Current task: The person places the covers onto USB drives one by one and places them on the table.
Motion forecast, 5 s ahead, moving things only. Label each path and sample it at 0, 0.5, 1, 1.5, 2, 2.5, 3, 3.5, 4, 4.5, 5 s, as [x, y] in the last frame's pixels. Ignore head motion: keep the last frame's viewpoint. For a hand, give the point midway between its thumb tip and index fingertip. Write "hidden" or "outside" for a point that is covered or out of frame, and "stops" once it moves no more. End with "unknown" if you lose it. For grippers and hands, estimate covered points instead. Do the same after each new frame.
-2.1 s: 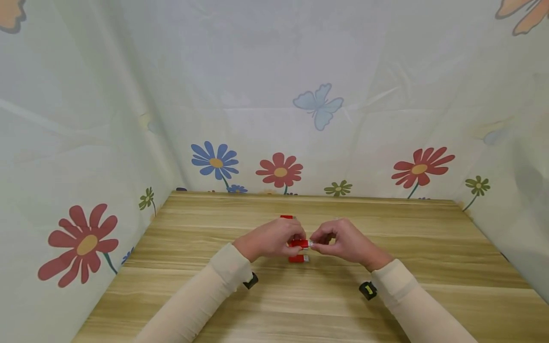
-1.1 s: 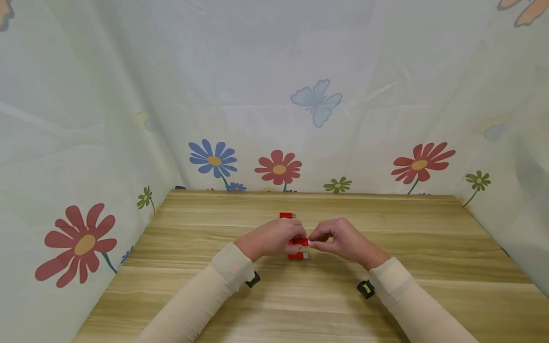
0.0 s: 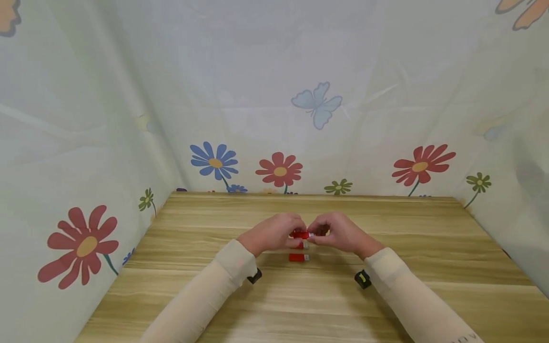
left hand: [308, 238] [303, 233] [301, 233] [300, 234] [300, 234] [300, 235] [299, 235] [299, 234] [299, 221] [296, 216] [294, 217]
right hand: [309, 236] [307, 231] [305, 232] [304, 234] [304, 234] [304, 235] [305, 235] [306, 232] [314, 222] [327, 216] [333, 216]

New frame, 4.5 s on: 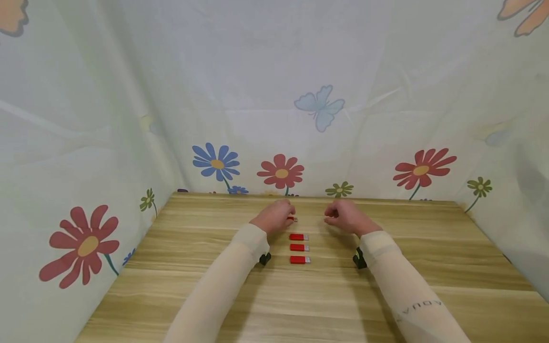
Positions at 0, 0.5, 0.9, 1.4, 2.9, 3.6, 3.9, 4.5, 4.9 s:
red USB drive: hidden [291, 219] [291, 219] [291, 220] [293, 220] [295, 227] [296, 232] [297, 241] [300, 245]
clear plastic USB cap: hidden hidden hidden hidden [332, 218] [327, 224] [325, 230] [323, 240] [317, 246]
left hand: [297, 218] [295, 219] [293, 218] [293, 220] [296, 222] [299, 228] [300, 233] [301, 243] [305, 246]
right hand: [328, 218] [334, 218] [337, 219] [339, 221] [335, 218] [329, 224] [326, 231] [323, 241] [320, 247]

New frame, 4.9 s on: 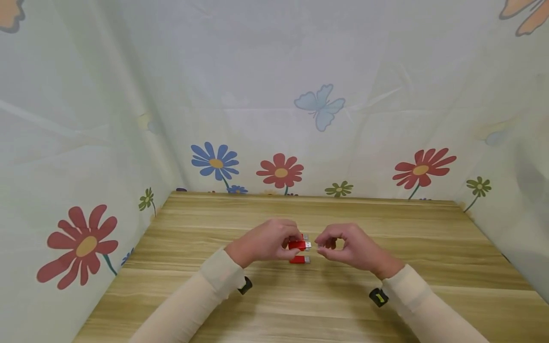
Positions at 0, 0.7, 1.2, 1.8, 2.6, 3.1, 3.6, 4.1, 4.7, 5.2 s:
red USB drive: [299, 245] [302, 249] [302, 249] [305, 252] [305, 249] [305, 241] [302, 219] [299, 221] [298, 225] [298, 225]
clear plastic USB cap: [317, 246] [317, 249] [316, 249] [317, 251] [316, 249] [315, 241] [312, 219] [307, 222] hidden hidden
left hand: [304, 246] [307, 252] [308, 252] [311, 254] [312, 253] [310, 244] [305, 222] [301, 222] [300, 226] [299, 226]
right hand: [319, 247] [317, 250] [317, 250] [317, 251] [315, 249] [313, 243] [309, 221] [306, 222] stops

